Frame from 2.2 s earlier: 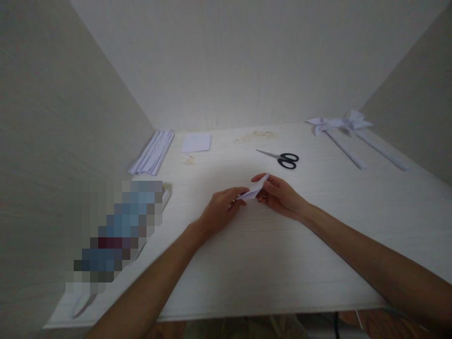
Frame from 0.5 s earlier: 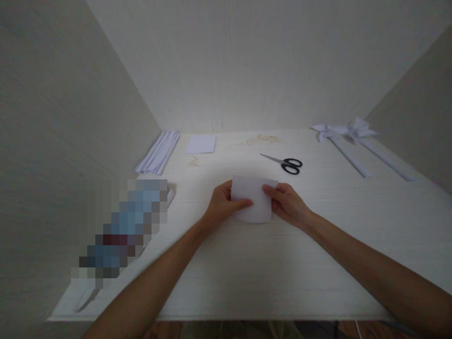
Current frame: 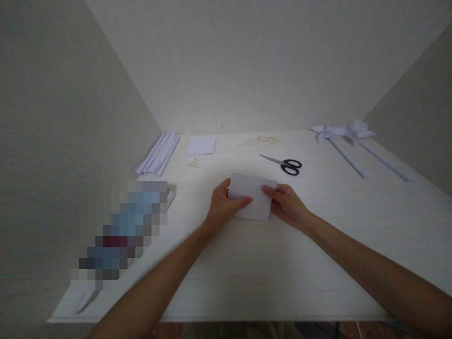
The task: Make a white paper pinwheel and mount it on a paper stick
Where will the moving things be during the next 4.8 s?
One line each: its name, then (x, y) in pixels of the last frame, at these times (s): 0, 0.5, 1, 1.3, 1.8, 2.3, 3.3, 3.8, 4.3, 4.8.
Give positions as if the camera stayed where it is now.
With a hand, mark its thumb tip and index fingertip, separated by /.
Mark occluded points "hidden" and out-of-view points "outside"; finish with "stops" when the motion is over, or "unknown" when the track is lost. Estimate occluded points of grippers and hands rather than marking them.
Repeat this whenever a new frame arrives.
creased white paper square: (252, 197) (254, 194) (248, 191) (241, 187) (239, 183) (245, 161) (234, 154) (232, 153) (236, 154) (239, 155)
black-handled scissors: (282, 163) (282, 163) (282, 163) (282, 163) (283, 165) (289, 168) (258, 193) stops
left hand: (254, 198)/(244, 184) (249, 191)/(249, 187) (248, 191)/(245, 194) (242, 188)/(240, 189) (238, 185)/(236, 195) (242, 167)/(237, 175) (232, 162)/(233, 165) (231, 162)/(231, 163) (234, 163)/(234, 165) (236, 164)/(236, 167)
right hand: (263, 188)/(259, 191) (264, 185)/(261, 187) (273, 178)/(269, 184) (295, 165)/(294, 165) (290, 167)/(294, 168) (282, 173)/(282, 179) (274, 199)/(286, 209) (274, 201)/(286, 210) stops

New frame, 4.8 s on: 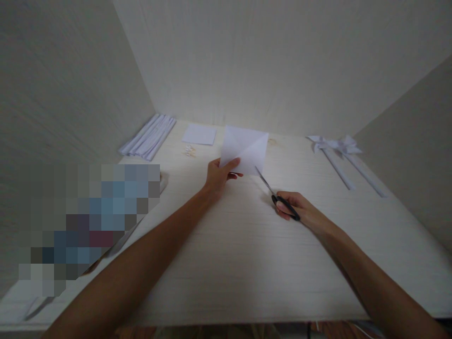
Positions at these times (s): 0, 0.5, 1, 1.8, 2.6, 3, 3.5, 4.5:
creased white paper square: (244, 151) (244, 151) (244, 151) (244, 152) (244, 151) (251, 157) (250, 156) (254, 162)
left hand: (241, 159)/(238, 162) (240, 159)/(238, 163) (241, 160)/(238, 164) (241, 160)/(238, 163) (240, 160)/(238, 163) (246, 164)/(245, 168) (246, 164)/(245, 169) (250, 168)/(247, 174)

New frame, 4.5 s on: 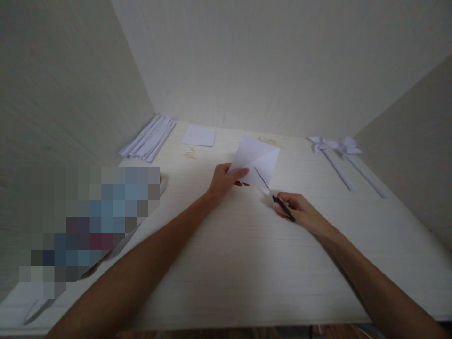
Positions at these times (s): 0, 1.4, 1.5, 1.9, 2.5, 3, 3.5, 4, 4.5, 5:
creased white paper square: (254, 163) (235, 153) (235, 150) (235, 147) (235, 147) (238, 148) stops
left hand: (250, 170)/(247, 175) (240, 165)/(239, 170) (240, 164)/(238, 168) (239, 160)/(238, 161) (242, 160)/(241, 162) (245, 162)/(244, 164) stops

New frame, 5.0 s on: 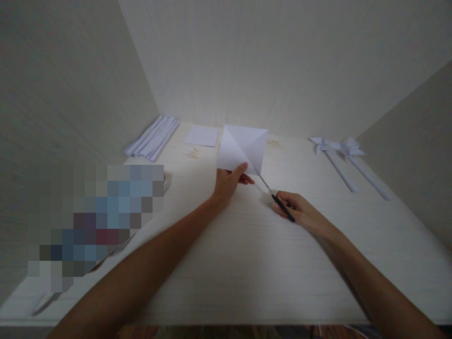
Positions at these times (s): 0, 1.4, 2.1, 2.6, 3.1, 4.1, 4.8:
creased white paper square: (243, 150) (242, 150) (246, 151) (248, 154) (247, 155) (253, 159) (255, 161)
left hand: (249, 164)/(247, 166) (248, 164)/(246, 168) (251, 166)/(248, 171) (254, 168)/(250, 175) (253, 168)/(250, 172) (258, 172)/(255, 180) (259, 174)/(257, 182)

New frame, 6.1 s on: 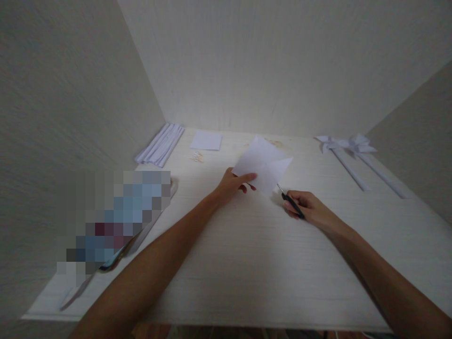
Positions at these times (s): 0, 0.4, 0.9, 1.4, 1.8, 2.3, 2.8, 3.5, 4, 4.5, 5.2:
creased white paper square: (262, 165) (240, 151) (242, 149) (247, 150) (247, 151) (250, 152) stops
left hand: (258, 176)/(256, 178) (243, 162)/(242, 162) (244, 161)/(242, 162) (249, 162)/(247, 164) (248, 162)/(247, 164) (251, 164)/(249, 167) stops

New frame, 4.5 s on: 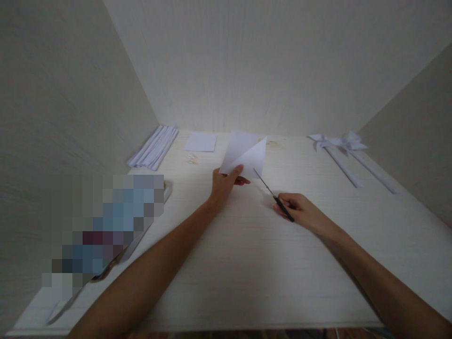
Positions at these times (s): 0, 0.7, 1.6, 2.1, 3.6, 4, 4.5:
creased white paper square: (244, 155) (244, 156) (250, 160) (253, 163) (250, 171) stops
left hand: (244, 165)/(244, 169) (245, 166)/(243, 169) (250, 170)/(248, 174) (254, 173)/(251, 177) (244, 169)/(241, 172) (246, 174)/(241, 177) (245, 175)/(242, 176)

